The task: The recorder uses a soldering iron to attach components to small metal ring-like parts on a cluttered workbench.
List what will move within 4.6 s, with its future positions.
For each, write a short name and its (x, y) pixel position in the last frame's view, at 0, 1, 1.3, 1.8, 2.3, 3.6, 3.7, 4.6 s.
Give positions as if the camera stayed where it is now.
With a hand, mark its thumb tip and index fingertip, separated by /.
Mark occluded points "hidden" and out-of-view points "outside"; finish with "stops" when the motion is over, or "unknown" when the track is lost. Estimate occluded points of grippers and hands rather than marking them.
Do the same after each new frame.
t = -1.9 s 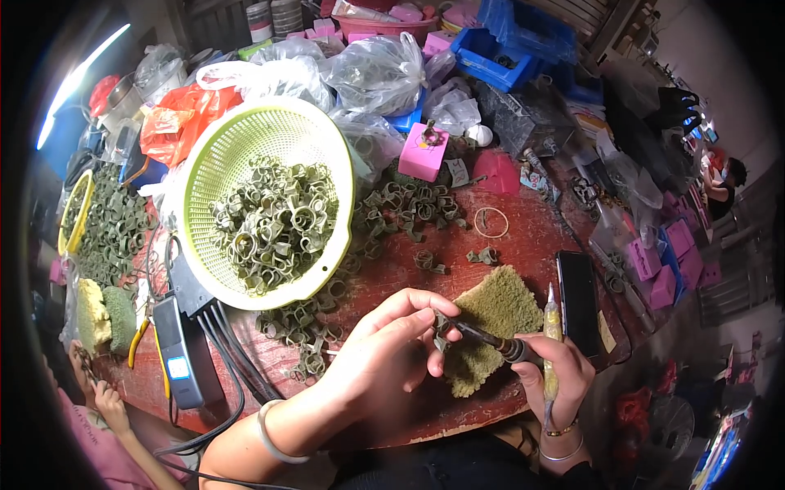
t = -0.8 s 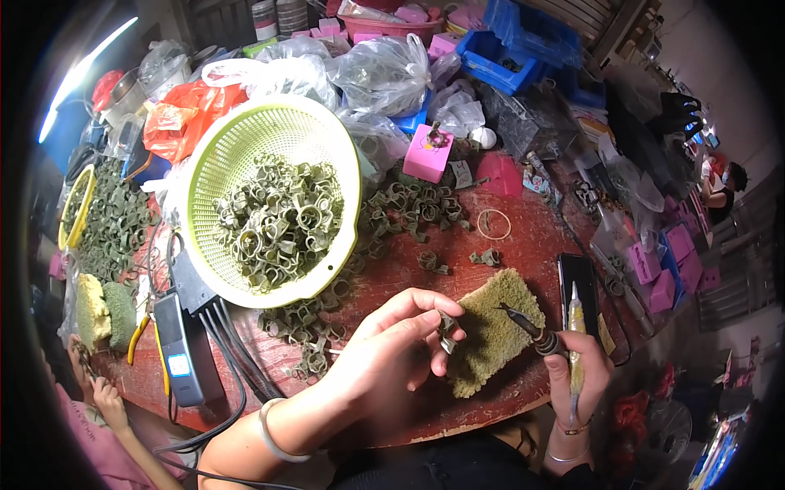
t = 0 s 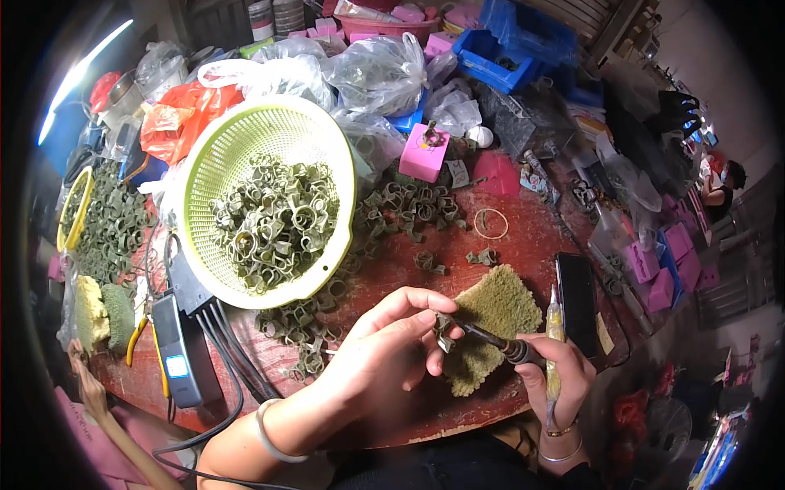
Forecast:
soldering iron: (516, 352) (513, 352) (535, 352) (534, 340) (592, 365) (494, 221) (492, 217) (521, 312)
craft knife with yellow wrapped handle: (554, 349) (552, 350) (569, 349) (570, 350) (572, 345) (532, 236) (529, 230) (559, 327)
small gray-green ring: (443, 330) (445, 330) (446, 330) (451, 321) (454, 334) (415, 338) (418, 340) (425, 337)
small gray-green ring: (487, 257) (487, 257) (487, 257) (487, 257) (487, 257) (486, 259) (487, 258) (476, 328)
left hand: (432, 313)/(449, 306) (432, 313)/(448, 306) (434, 314)/(448, 305) (453, 341)/(447, 299) (455, 354)/(451, 313) (449, 341)/(449, 346) (453, 346)/(453, 345) (460, 339)/(468, 317)
right hand: (510, 364)/(532, 341) (507, 363)/(531, 341) (523, 365)/(546, 341) (534, 354)/(559, 338) (542, 378)/(561, 321) (496, 251)/(505, 233) (491, 249)/(501, 231) (493, 332)/(511, 300)

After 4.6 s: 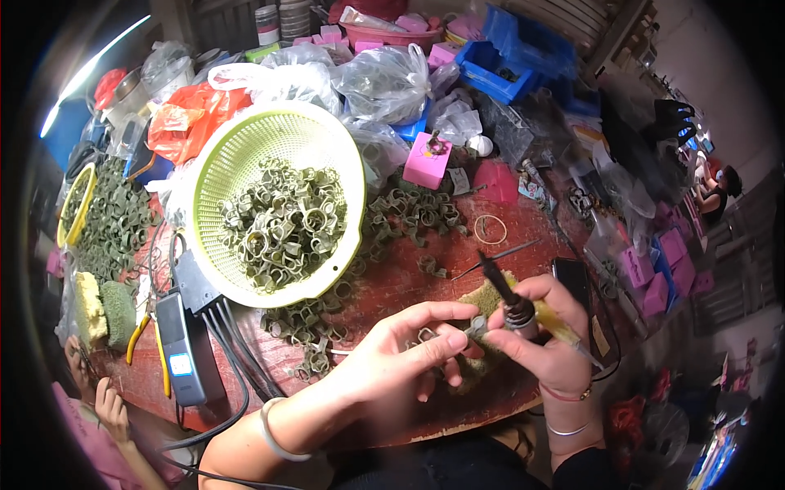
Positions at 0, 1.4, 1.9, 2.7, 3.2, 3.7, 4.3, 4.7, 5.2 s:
soldering iron: (519, 312) (579, 379) (552, 376) (572, 365) (584, 350) (557, 351) (519, 347) (520, 348) (514, 351)
craft knife with yellow wrapped handle: (556, 326) (567, 356) (545, 355) (553, 350) (568, 337) (579, 347) (551, 346) stops
small gray-green ring: (428, 337) (427, 342) (424, 342) (427, 345) (428, 336) (421, 327) (418, 327) stops
small gray-green ring: (477, 327) (467, 340) (468, 339) (468, 342) (465, 333) (451, 316) stops
left hand: (462, 338)/(468, 318) (460, 364)/(469, 330) (463, 364)/(469, 332) (462, 364)/(470, 333) (460, 356)/(468, 318) (452, 337)/(459, 303) (447, 342)/(456, 299) (451, 340)/(455, 299) (456, 338)/(453, 299)
right hand: (492, 332)/(509, 301) (514, 350)/(528, 339) (496, 356)/(508, 345) (509, 354)/(519, 346) (522, 350)/(528, 336) (546, 361)/(567, 331) (508, 360)/(529, 335) stops

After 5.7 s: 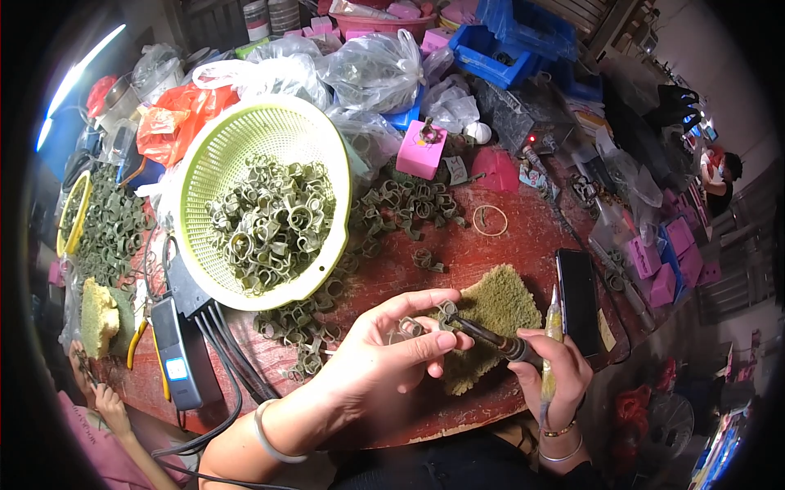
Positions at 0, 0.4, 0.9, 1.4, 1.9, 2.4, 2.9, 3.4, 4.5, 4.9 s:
soldering iron: (515, 349) (539, 334) (533, 348) (521, 340) (519, 341) (538, 336) (531, 333) (535, 329) (552, 397) (549, 408)
craft knife with yellow wrapped handle: (552, 347) (576, 345) (567, 346) (555, 343) (553, 343) (575, 343) (569, 345) (571, 339) (529, 371) (527, 375)
small gray-green ring: (408, 327) (412, 333) (416, 340) (420, 347) (417, 345) (411, 325) stops
small gray-green ring: (448, 312) (443, 310) (440, 301) (440, 305) (437, 307) (448, 317) (451, 318) (451, 318) (442, 330) (443, 327)
left hand: (452, 339)/(452, 296) (431, 315)/(453, 299) (423, 305)/(450, 291) (412, 292)/(455, 300) (402, 286)/(450, 317) (446, 340)/(452, 300) (454, 351)/(451, 292) (449, 349)/(449, 293) (448, 346)/(445, 318) (450, 344)/(446, 317)
right hand: (508, 362)/(532, 336) (536, 350)/(562, 332) (518, 359)/(544, 337) (509, 354)/(532, 331) (508, 353)/(532, 331) (529, 353)/(557, 336) (524, 348)/(552, 334) (525, 346)/(555, 321) (492, 376)/(504, 342) (487, 378)/(495, 354)

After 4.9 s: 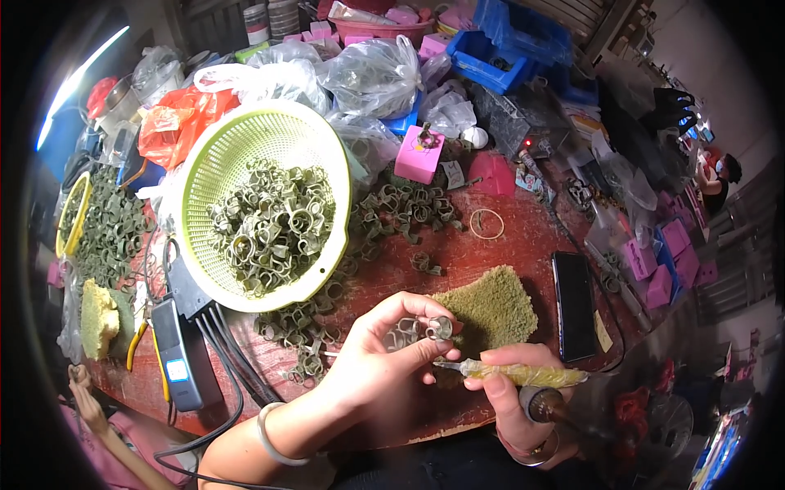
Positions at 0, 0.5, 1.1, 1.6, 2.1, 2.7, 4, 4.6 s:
soldering iron: (545, 405) (557, 382) (511, 396) (565, 375) (545, 388) (555, 374) (578, 360) (591, 360)
craft knife with yellow wrapped handle: (522, 374) (541, 359) (522, 372) (547, 353) (534, 364) (545, 354) (557, 342) (559, 345)
small gray-green ring: (408, 330) (418, 340) (423, 347) (426, 352) (427, 353) (424, 348) hidden hidden
small gray-green ring: (439, 328) (448, 330) (456, 343) (459, 342) (461, 347) (466, 335) (470, 364) (470, 372)
left hand: (447, 345)/(443, 319) (455, 349)/(465, 320) (438, 361)/(463, 323) (458, 363)/(469, 326) (468, 368)/(477, 334) (466, 354)/(472, 315) (458, 355)/(478, 349) (461, 362)/(481, 362)
right hand: (483, 377)/(490, 354) (499, 359)/(515, 337) (472, 374)/(480, 347) (506, 356)/(525, 335) (486, 370)/(502, 345) (498, 355)/(517, 337) (516, 350)/(531, 335) (516, 363)/(528, 349)

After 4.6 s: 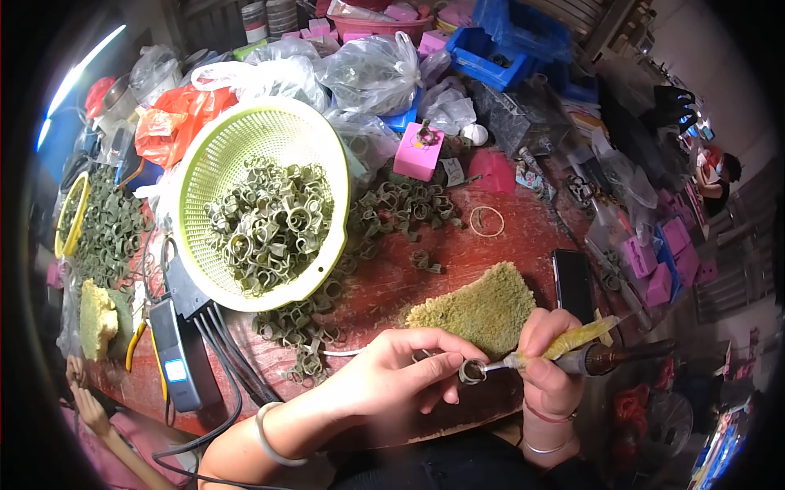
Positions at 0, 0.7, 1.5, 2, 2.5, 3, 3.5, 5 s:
soldering iron: (594, 359) (585, 345) (536, 364) (506, 356) (518, 350) (522, 352) (515, 355) (421, 216)
craft knife with yellow wrapped handle: (562, 344) (552, 334) (528, 341) (535, 352) (542, 348) (545, 349) (539, 349) (459, 234)
small gray-green ring: (472, 371) (474, 388) (470, 362) (468, 358) (472, 357) (470, 351) (471, 352) (465, 324)
left hand: (464, 361)/(483, 361) (463, 377)/(480, 384) (462, 352)/(474, 359) (456, 353)/(462, 349) (456, 351)/(462, 346) (455, 346)/(464, 338) (455, 345)/(466, 334) (457, 339)/(457, 323)
right hand: (519, 362)/(531, 347) (518, 360)/(523, 343) (487, 361)/(505, 326) (475, 363)/(497, 322) (481, 358)/(498, 324) (487, 349)/(509, 320) (482, 357)/(505, 320) (435, 261)/(448, 223)

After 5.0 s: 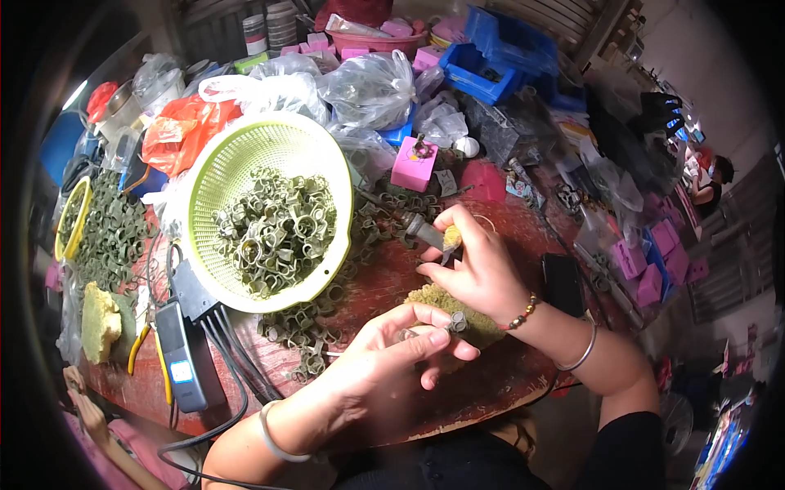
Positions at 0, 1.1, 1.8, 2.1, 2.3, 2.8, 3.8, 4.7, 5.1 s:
soldering iron: (415, 224) (527, 289) (580, 333) (572, 370) (548, 378) (572, 362) (537, 362) (551, 379) (546, 372)
craft knife with yellow wrapped handle: (451, 240) (553, 335) (557, 318) (541, 355) (530, 357) (540, 351) (504, 350) (534, 348) (534, 346)
small gray-green ring: hidden (411, 329) (414, 337) (412, 335) (407, 334) (399, 333) (392, 326) (412, 346) (410, 343)
small gray-green ring: (457, 322) (445, 326) (432, 336) (427, 336) (421, 335) (413, 334) (408, 327) (427, 352) (425, 349)
small gray-green ring: hidden (487, 334) (458, 337) (452, 343) (449, 343) (444, 340) (431, 332) (457, 346) (455, 341)
left hand: (451, 335)/(450, 322) (438, 348)/(434, 326) (459, 358)/(458, 329) (451, 353)/(449, 332) (446, 352)/(443, 333) (441, 345)/(437, 327) (437, 341)/(425, 317) (460, 372)/(461, 335) (460, 370)/(463, 330)
right hand: (429, 266)/(440, 230) (497, 331)/(522, 297) (520, 339)/(529, 294) (513, 361)/(506, 340) (496, 362)/(496, 343) (509, 362)/(503, 345) (486, 355)/(486, 333) (486, 349)/(498, 336) (488, 351)/(496, 338)

